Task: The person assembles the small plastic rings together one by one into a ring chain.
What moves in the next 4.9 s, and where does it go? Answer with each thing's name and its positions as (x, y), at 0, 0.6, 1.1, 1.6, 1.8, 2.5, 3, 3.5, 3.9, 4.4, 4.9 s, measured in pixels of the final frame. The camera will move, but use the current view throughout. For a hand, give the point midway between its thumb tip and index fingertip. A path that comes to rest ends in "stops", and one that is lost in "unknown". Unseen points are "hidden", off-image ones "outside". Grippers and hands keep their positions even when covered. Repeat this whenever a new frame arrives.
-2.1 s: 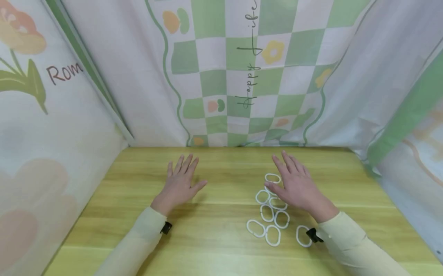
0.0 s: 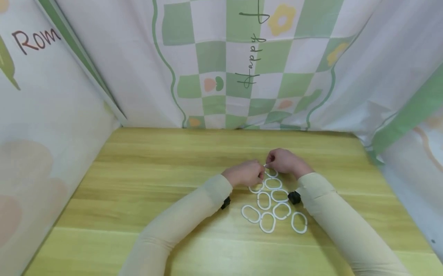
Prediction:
white plastic ring: (256, 186) (253, 181) (232, 172) (228, 169) (227, 167) (232, 171) (235, 177) (221, 174) (225, 178) (224, 173) (220, 173)
white plastic ring: (271, 171) (272, 170) (255, 169) (239, 170) (239, 168) (236, 167) (233, 165) (228, 164) (228, 169) (228, 166) (225, 165)
left hand: (270, 181) (265, 174) (243, 164) (234, 165) (233, 165) (235, 169) (237, 171) (233, 166) stops
right hand: (277, 165) (279, 164) (264, 162) (249, 163) (249, 161) (249, 160) (246, 159) (246, 165) (266, 160) (284, 175) (284, 180)

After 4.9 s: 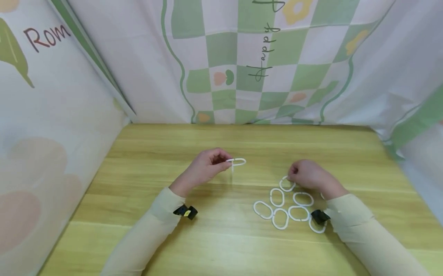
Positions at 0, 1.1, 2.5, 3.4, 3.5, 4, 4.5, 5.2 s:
white plastic ring: (232, 169) (233, 174) (237, 183) (232, 184) stops
white plastic ring: (237, 162) (237, 167) (239, 175) (234, 175) (234, 175) (233, 177) (237, 179) (240, 181)
white plastic ring: (287, 184) (243, 169) (240, 165) (238, 167) (237, 167) (236, 169) (236, 171) (241, 175)
white plastic ring: (277, 198) (277, 198) (277, 198) (276, 197) (276, 198) (265, 191) (248, 178) (245, 176)
left hand: (241, 163) (244, 167) (244, 169) (241, 166) (241, 166) (241, 167) (243, 169) (247, 173)
right hand: (297, 177) (256, 160) (256, 160) (281, 189) (282, 190) (274, 184) (258, 168) (258, 167)

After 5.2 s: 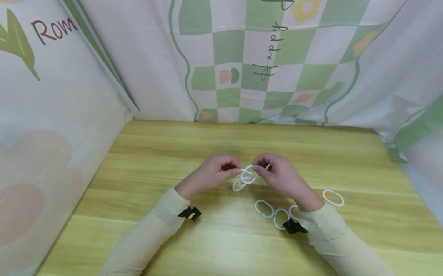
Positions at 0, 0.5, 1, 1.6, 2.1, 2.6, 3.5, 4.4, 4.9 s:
white plastic ring: (238, 185) (248, 189) (247, 193) (247, 193) (226, 184) (211, 183) (210, 184) (210, 187) (208, 189)
white plastic ring: (244, 179) (248, 183) (241, 184) (242, 185) (219, 176) (202, 180) (198, 185) hidden hidden
white plastic ring: (246, 173) (247, 179) (241, 177) (241, 176) (216, 168) (200, 173) (198, 178) hidden hidden
white plastic ring: (249, 174) (249, 169) (246, 167) (248, 168) (221, 160) (203, 164) (201, 170) (208, 174) (212, 178)
white plastic ring: (333, 198) (333, 198) (333, 198) (333, 198) (334, 197) (335, 197) (336, 203) (288, 181) (255, 185)
left hand: (251, 172) (252, 175) (250, 169) (250, 166) (224, 158) (205, 162) (204, 167) (212, 172) (217, 175)
right hand: (262, 166) (264, 163) (263, 164) (270, 170) (305, 181) (339, 187) (349, 200) (299, 174) (267, 177)

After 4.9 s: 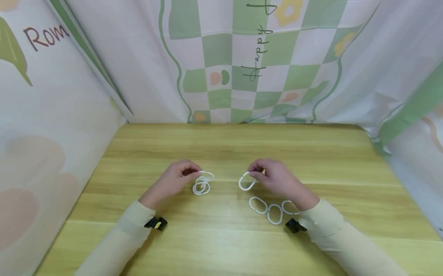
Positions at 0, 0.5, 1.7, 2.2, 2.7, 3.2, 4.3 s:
white plastic ring: (202, 188) (209, 191) (213, 193) (212, 194) (214, 196) (214, 199) (211, 194)
white plastic ring: (206, 176) (218, 186) (219, 190) (218, 191) (219, 193) hidden hidden
white plastic ring: (247, 181) (236, 186) (228, 193) (227, 195) (224, 194) (223, 186) (218, 183)
left hand: (211, 174) (223, 183) (227, 188) (227, 190) (227, 192) (225, 190) (221, 183)
right hand: (259, 174) (247, 178) (238, 185) (237, 187) (236, 185) (235, 180) (257, 184)

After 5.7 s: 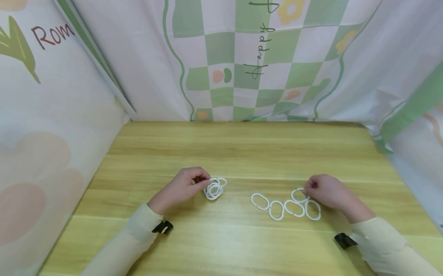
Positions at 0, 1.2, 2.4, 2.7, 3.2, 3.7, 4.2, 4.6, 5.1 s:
white plastic ring: (213, 192) (213, 193) (216, 197) (217, 197) (219, 200) (220, 200) (219, 196) stops
white plastic ring: (217, 182) (224, 187) (229, 195) (229, 195) hidden hidden hidden hidden hidden
white plastic ring: (300, 195) (249, 189) (236, 196) (236, 197) (234, 193) (232, 186) stops
left hand: (220, 183) (227, 185) (234, 193) (233, 193) (234, 195) (234, 192) (230, 185) stops
right hand: (313, 191) (262, 182) (247, 189) (247, 189) (246, 186) (246, 181) (258, 182) (264, 192) (265, 193)

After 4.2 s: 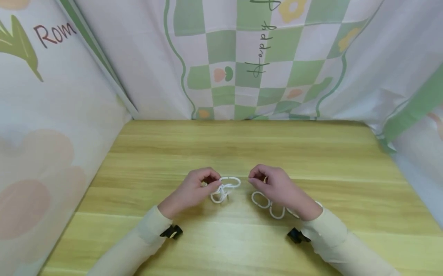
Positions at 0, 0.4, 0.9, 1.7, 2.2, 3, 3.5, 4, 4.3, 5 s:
white plastic ring: (261, 200) (261, 200) (260, 200) (246, 182) (239, 182) (238, 182) (238, 180) (230, 177) (228, 176) (226, 177)
left hand: (231, 183) (232, 186) (232, 186) (231, 186) (234, 190) (234, 191) (234, 192) (234, 188) (231, 184) (228, 180)
right hand: (258, 181) (265, 191) (266, 192) (254, 174) (251, 176) (251, 175) (250, 175) (247, 176) (246, 178) (273, 188)

